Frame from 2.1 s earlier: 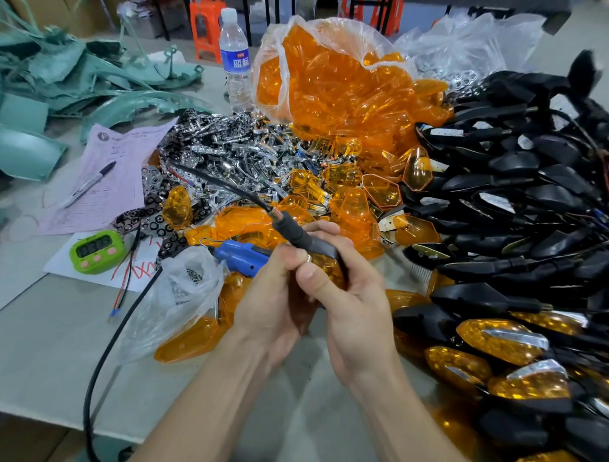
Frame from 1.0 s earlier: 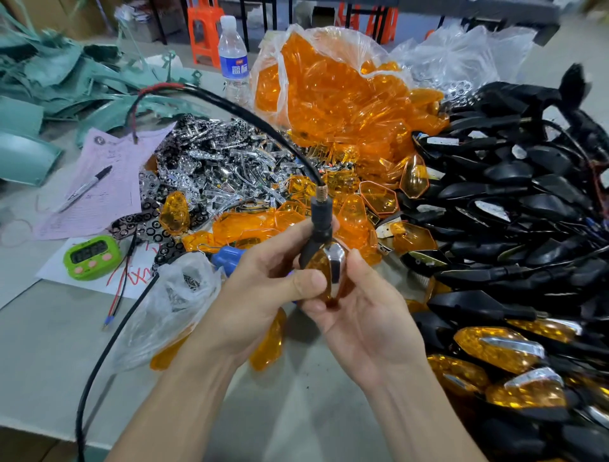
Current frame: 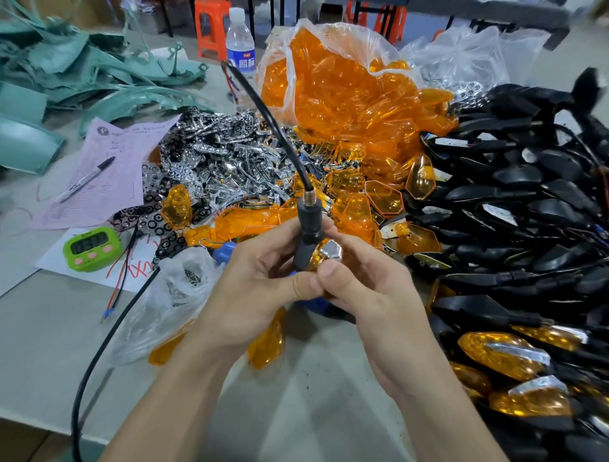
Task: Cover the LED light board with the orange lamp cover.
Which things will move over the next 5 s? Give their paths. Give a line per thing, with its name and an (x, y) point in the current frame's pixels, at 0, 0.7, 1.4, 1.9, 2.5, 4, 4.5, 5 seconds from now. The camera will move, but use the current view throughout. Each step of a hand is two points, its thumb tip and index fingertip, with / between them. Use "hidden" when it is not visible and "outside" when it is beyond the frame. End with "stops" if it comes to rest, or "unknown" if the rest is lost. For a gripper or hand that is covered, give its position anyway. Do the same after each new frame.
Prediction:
black turn signal housing with LED board and cable: (305, 252) (308, 260) (309, 257) (313, 260) (305, 252) (289, 242) (324, 210) (353, 177)
orange lamp cover with chrome strip: (325, 259) (330, 270) (331, 271) (346, 255) (331, 263) (317, 256) (337, 224) (375, 181)
left hand: (332, 267)/(332, 223) (321, 268)/(316, 223) (325, 274)/(315, 220) (315, 262)/(312, 219) (316, 260)/(314, 216) (298, 283)/(302, 231) (327, 262)/(316, 204) (375, 293)/(368, 259)
right hand: (319, 261)/(315, 220) (316, 286)/(321, 248) (315, 293)/(316, 251) (330, 276)/(336, 234) (318, 285)/(329, 233) (327, 278)/(349, 225) (341, 220)/(343, 208) (345, 198)/(355, 163)

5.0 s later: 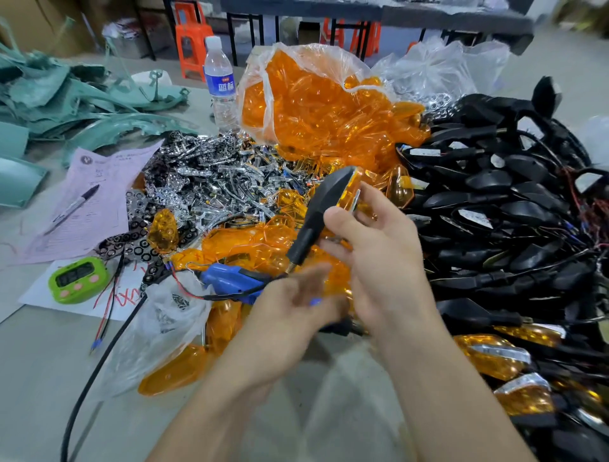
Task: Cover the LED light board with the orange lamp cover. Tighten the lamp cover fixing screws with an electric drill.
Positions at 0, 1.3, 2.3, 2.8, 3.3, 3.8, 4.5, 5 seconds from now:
black turn signal housing with LED board and cable: (328, 195) (267, 254) (276, 249) (238, 260) (244, 263) (147, 291) (140, 293) (164, 290)
orange lamp cover with chrome strip: (350, 198) (282, 244) (251, 248) hidden hidden hidden hidden hidden
left hand: (358, 305)/(351, 271) (296, 241)/(301, 228) (280, 238)/(286, 244) (231, 233)/(227, 203) (235, 228)/(253, 220) (121, 266)/(148, 256) (113, 265)/(140, 244) (147, 261)/(174, 246)
right hand: (324, 215)/(329, 182) (286, 273)/(290, 229) (279, 273)/(293, 234) (240, 298)/(236, 245) (245, 287)/(239, 233) (202, 278)/(185, 289) (178, 286)/(186, 295) (221, 237)/(216, 245)

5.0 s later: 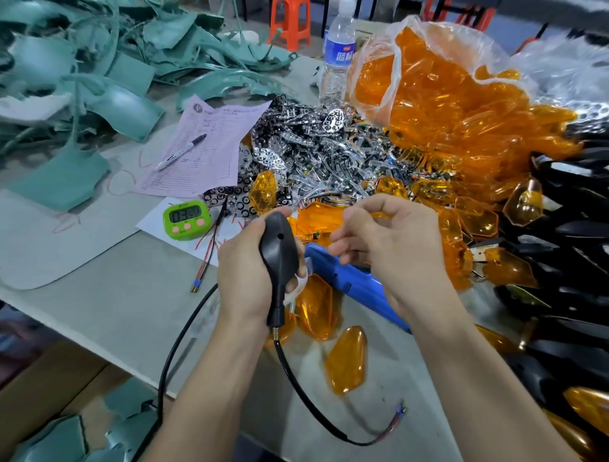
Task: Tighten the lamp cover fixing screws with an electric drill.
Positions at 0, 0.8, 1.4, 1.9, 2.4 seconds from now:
black turn signal housing with LED board and cable: (278, 251) (370, 264) (379, 273) (358, 267) (321, 261)
blue electric screwdriver: (360, 284) (360, 284) (360, 284) (360, 284) (367, 272)
left hand: (266, 219)/(297, 211) (357, 227)/(392, 230) (364, 240)/(392, 266) (352, 233)/(386, 238) (305, 218)/(350, 216)
right hand: (345, 213)/(343, 221) (395, 254)/(398, 253) (379, 269)/(418, 261) (396, 257)/(398, 256) (367, 283)/(369, 244)

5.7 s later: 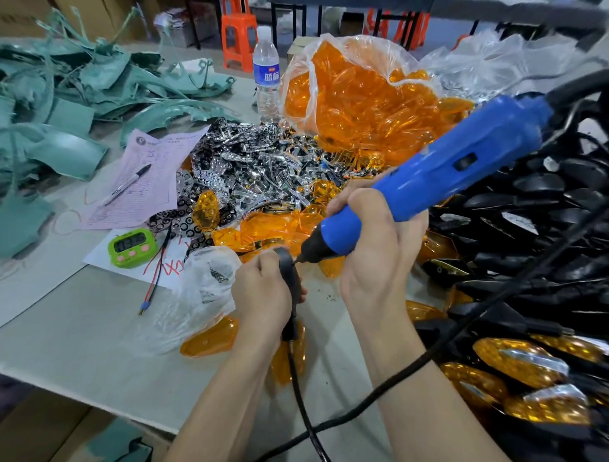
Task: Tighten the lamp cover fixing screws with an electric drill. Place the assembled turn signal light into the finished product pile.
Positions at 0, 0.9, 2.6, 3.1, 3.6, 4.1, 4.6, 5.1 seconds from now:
black turn signal housing with LED board and cable: (287, 276) (285, 276) (296, 260) (298, 267) (282, 261) (269, 236) (244, 189) (338, 252)
orange lamp cover with chrome strip: hidden hidden hidden hidden hidden hidden (229, 181) (325, 250)
blue electric screwdriver: (433, 176) (423, 173) hidden hidden (426, 178) (426, 209) (332, 221) (306, 247)
left hand: (266, 255)/(291, 252) (262, 255)/(289, 251) (315, 263)/(296, 245) (303, 257)/(300, 252) (300, 256)/(293, 243) (286, 236)/(275, 218) (263, 196)/(255, 167) (342, 277)/(335, 221)
right hand: (352, 197)/(352, 195) (360, 187)/(372, 184) unknown

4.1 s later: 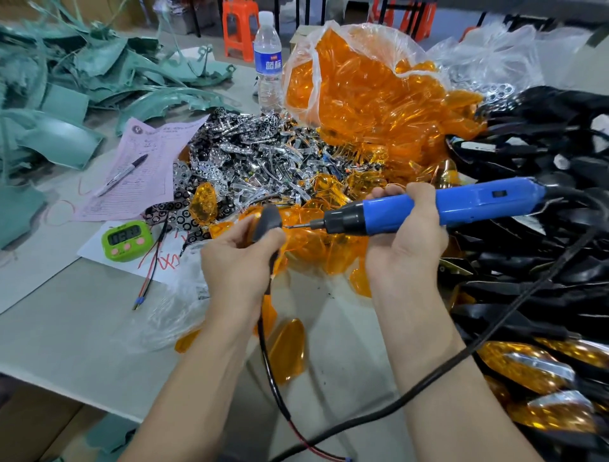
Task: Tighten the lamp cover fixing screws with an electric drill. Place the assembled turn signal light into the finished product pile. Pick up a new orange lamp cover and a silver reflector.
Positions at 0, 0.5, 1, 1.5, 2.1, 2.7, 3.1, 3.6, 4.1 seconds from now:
black turn signal housing with LED board and cable: (268, 231) (243, 182) (341, 250) (350, 286) (346, 281) (349, 281) (370, 277) (379, 288) (357, 292)
orange lamp cover with chrome strip: hidden (227, 173) (327, 247) (330, 293) (336, 271) (320, 260) (306, 285) (299, 276) hidden
blue electric screwdriver: (438, 208) (334, 217) (328, 273) stops
left hand: (286, 232)/(275, 213) (263, 189)/(254, 159) (344, 276)/(338, 217) (341, 265)/(345, 250) (353, 268)/(350, 243) (325, 296)/(331, 230) (320, 317)/(317, 262) (331, 280)/(320, 248) (348, 270)/(363, 266)
right hand: (397, 186)/(408, 190) (318, 238)/(353, 214) (327, 260)/(316, 240) (336, 300)/(333, 265) (335, 281)/(326, 264) (350, 289)/(335, 270) (380, 283)/(349, 256) (378, 272)/(350, 263) (347, 291)/(331, 271)

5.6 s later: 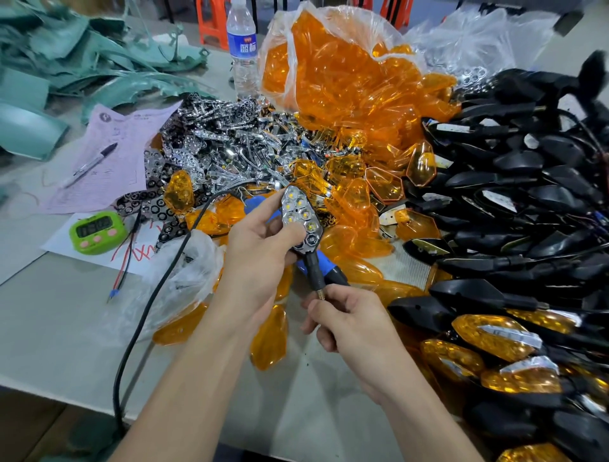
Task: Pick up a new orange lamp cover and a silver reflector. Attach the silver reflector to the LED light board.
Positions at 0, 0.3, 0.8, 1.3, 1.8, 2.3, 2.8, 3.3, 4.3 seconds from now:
black turn signal housing with LED board and cable: (301, 221) (300, 218) (290, 213) (290, 206) (303, 207) (303, 209) (297, 220) (280, 238) (196, 230)
left hand: (299, 229)/(291, 193) (299, 229)/(293, 192) (289, 222)/(284, 189) (290, 217)/(282, 179) (301, 219)/(292, 177) (302, 217)/(288, 178) (296, 232)/(299, 197) (273, 216)/(286, 205) (194, 223)/(202, 230)
right hand: (314, 304)/(307, 311) (317, 303)/(304, 313) (320, 304)/(312, 310) (302, 274)/(302, 268) (308, 271)/(303, 280) (305, 272)/(298, 275) (309, 228)/(309, 211) (281, 236)/(280, 225) (263, 262)/(268, 257)

